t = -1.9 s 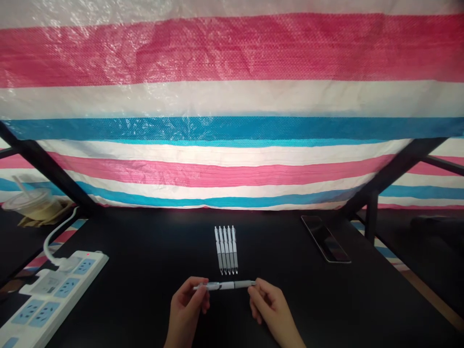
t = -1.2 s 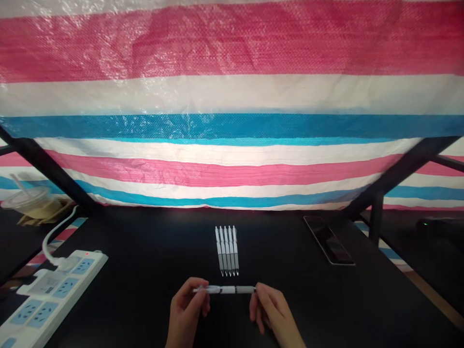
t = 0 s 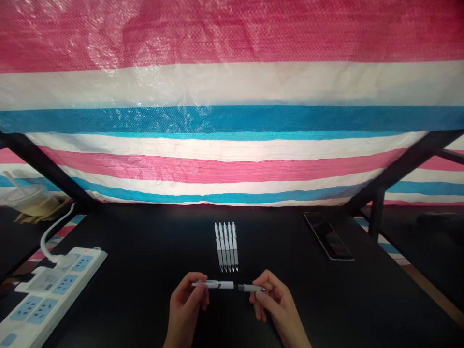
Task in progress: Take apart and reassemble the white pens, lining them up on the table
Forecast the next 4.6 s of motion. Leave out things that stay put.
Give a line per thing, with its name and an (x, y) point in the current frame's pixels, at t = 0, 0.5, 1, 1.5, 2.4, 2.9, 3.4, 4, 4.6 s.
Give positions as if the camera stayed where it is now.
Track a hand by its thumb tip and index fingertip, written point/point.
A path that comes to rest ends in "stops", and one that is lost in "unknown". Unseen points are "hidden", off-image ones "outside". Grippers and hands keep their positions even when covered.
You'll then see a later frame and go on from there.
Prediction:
white pen with grey grip: (228, 285) (229, 282) (228, 281) (229, 283) (224, 285) (223, 285) (225, 287) (222, 289) (214, 282)
left hand: (204, 280)/(207, 279) (201, 279)/(204, 275) (199, 277)/(202, 274) (206, 279)/(208, 276) (200, 278)/(205, 273) (199, 278)/(204, 273) (203, 280)/(207, 275) (211, 284)/(211, 277) (204, 277)/(201, 258)
right hand: (254, 286)/(256, 287) (266, 282)/(267, 285) (269, 281)/(270, 283) (251, 284)/(248, 280) (246, 285)/(241, 294) (245, 288)/(238, 289) (245, 286)/(246, 307) (243, 287)/(239, 311) (238, 290)/(234, 310)

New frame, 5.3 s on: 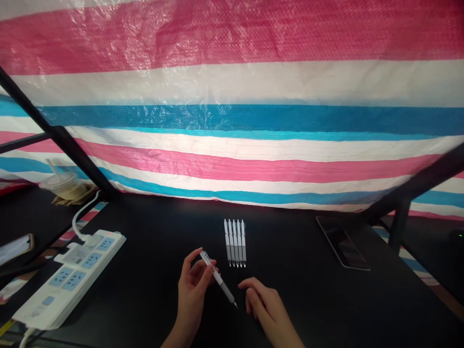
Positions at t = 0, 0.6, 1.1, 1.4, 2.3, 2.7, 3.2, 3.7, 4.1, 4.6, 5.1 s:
white pen with grey grip: (219, 278) (218, 279) (218, 280) (219, 282) (224, 244) (242, 248) stops
left hand: (211, 264)/(202, 249) (210, 264)/(201, 249) (209, 263)/(201, 248) (211, 264)/(204, 247) (221, 247)/(220, 228) (222, 256)/(226, 244) (238, 262)/(243, 249) (228, 273)/(230, 261) (206, 322)/(214, 317) (196, 315)/(203, 313) (196, 310)/(198, 306)
right hand: (246, 286)/(238, 288) (245, 286)/(237, 289) (245, 287)/(238, 289) (245, 286)/(237, 289) (248, 278)/(241, 277) (241, 274)/(234, 252) (258, 281)/(252, 257) (274, 271)/(266, 255) (283, 269)/(275, 256) (295, 268)/(287, 259) (290, 276)/(282, 264)

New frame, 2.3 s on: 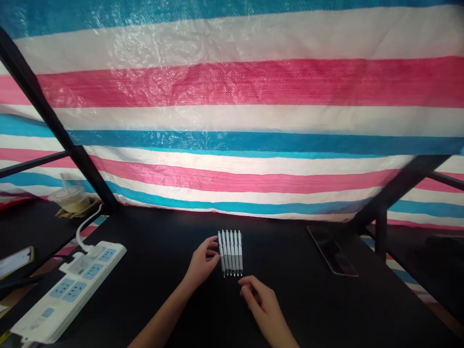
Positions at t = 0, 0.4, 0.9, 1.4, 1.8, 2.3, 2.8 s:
white pen with grey grip: (221, 253) (238, 256) stops
left hand: (218, 256)/(218, 238) (219, 265)/(223, 253) (235, 270)/(239, 257) (226, 279)/(227, 268) (205, 326)/(212, 323) (195, 321)/(201, 319) (195, 317)/(197, 313)
right hand: (244, 283)/(238, 284) (238, 282)/(231, 261) (254, 288)/(248, 266) (268, 277)/(261, 263) (276, 274)/(269, 263) (287, 273)/(280, 266) (282, 280)/(275, 270)

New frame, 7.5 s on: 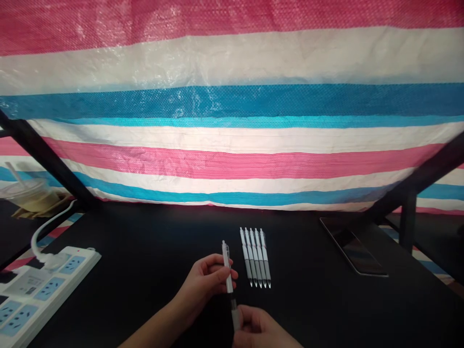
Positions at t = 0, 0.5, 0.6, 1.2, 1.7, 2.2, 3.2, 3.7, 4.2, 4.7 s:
white pen with grey grip: (230, 289) (219, 267) (220, 268) (234, 293) (231, 292) (234, 296) (235, 296) (236, 298) (235, 297) (234, 289)
left hand: (232, 268)/(232, 265) (218, 246)/(218, 244) (219, 247)/(218, 245) (238, 277)/(236, 275) (233, 272)/(234, 271) (236, 276)/(237, 275) (237, 277)/(238, 276) (238, 279)/(238, 277) (237, 278)/(237, 276) (234, 272)/(236, 261)
right hand: (229, 338)/(235, 332) outside/(241, 338) outside/(242, 339) (233, 332)/(239, 328) (234, 318)/(227, 322) (232, 339)/(234, 328) (233, 337)/(227, 325) (233, 329)/(229, 330) (236, 316)/(227, 334) (233, 319)/(230, 330)

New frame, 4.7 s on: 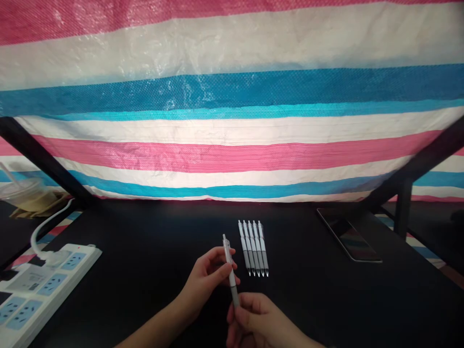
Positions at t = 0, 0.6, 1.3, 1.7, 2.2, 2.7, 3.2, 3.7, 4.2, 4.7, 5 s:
white pen with grey grip: (232, 278) (230, 280) (229, 281) (228, 279) (227, 280) (224, 261) (228, 253) (240, 254) (234, 253) stops
left hand: (232, 262)/(234, 252) (232, 263)/(225, 234) (230, 261)/(224, 233) (229, 260)/(224, 235) (229, 259)/(224, 234) (225, 245)/(218, 222) (231, 240)/(227, 217) (237, 294)/(247, 271) (238, 283)/(241, 267) (235, 277)/(241, 264) (235, 277)/(243, 266)
right hand: (232, 306)/(229, 317) (239, 298)/(219, 303) (241, 289)/(218, 304) (241, 289)/(218, 304) (241, 289)/(218, 305) (248, 337)/(220, 316) (249, 338)/(231, 334) (249, 278)/(240, 273) (247, 277)/(241, 277) (243, 279)/(239, 280) (242, 283)/(241, 290)

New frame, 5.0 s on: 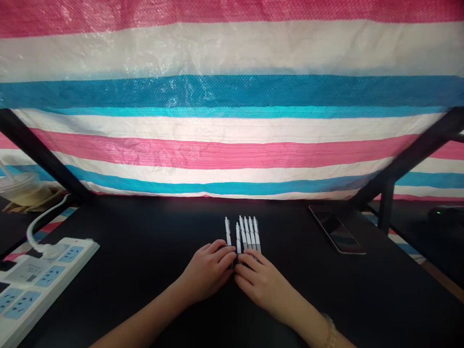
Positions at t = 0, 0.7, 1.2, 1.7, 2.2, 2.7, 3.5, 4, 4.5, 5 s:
white pen with grey grip: (239, 249) (245, 251) (221, 270) (224, 273) (224, 270) (223, 272) (223, 271) (222, 270) (217, 259) (215, 254)
left hand: (231, 268)/(239, 258) (225, 250)/(228, 243) (216, 239)/(221, 240) (218, 243)/(223, 243) (218, 242)/(221, 243) (218, 242)/(221, 243) (217, 241)/(220, 242) (216, 238)/(218, 238) (206, 229)/(209, 228) (202, 225)/(205, 224)
right hand: (237, 273)/(236, 279) (261, 280)/(253, 276) (236, 313)/(225, 327) (232, 284)/(219, 309) (231, 281)/(224, 304) (231, 290)/(224, 301) (232, 288)/(225, 299) (231, 305)/(236, 300) (233, 310)/(236, 301) (232, 310)/(237, 301)

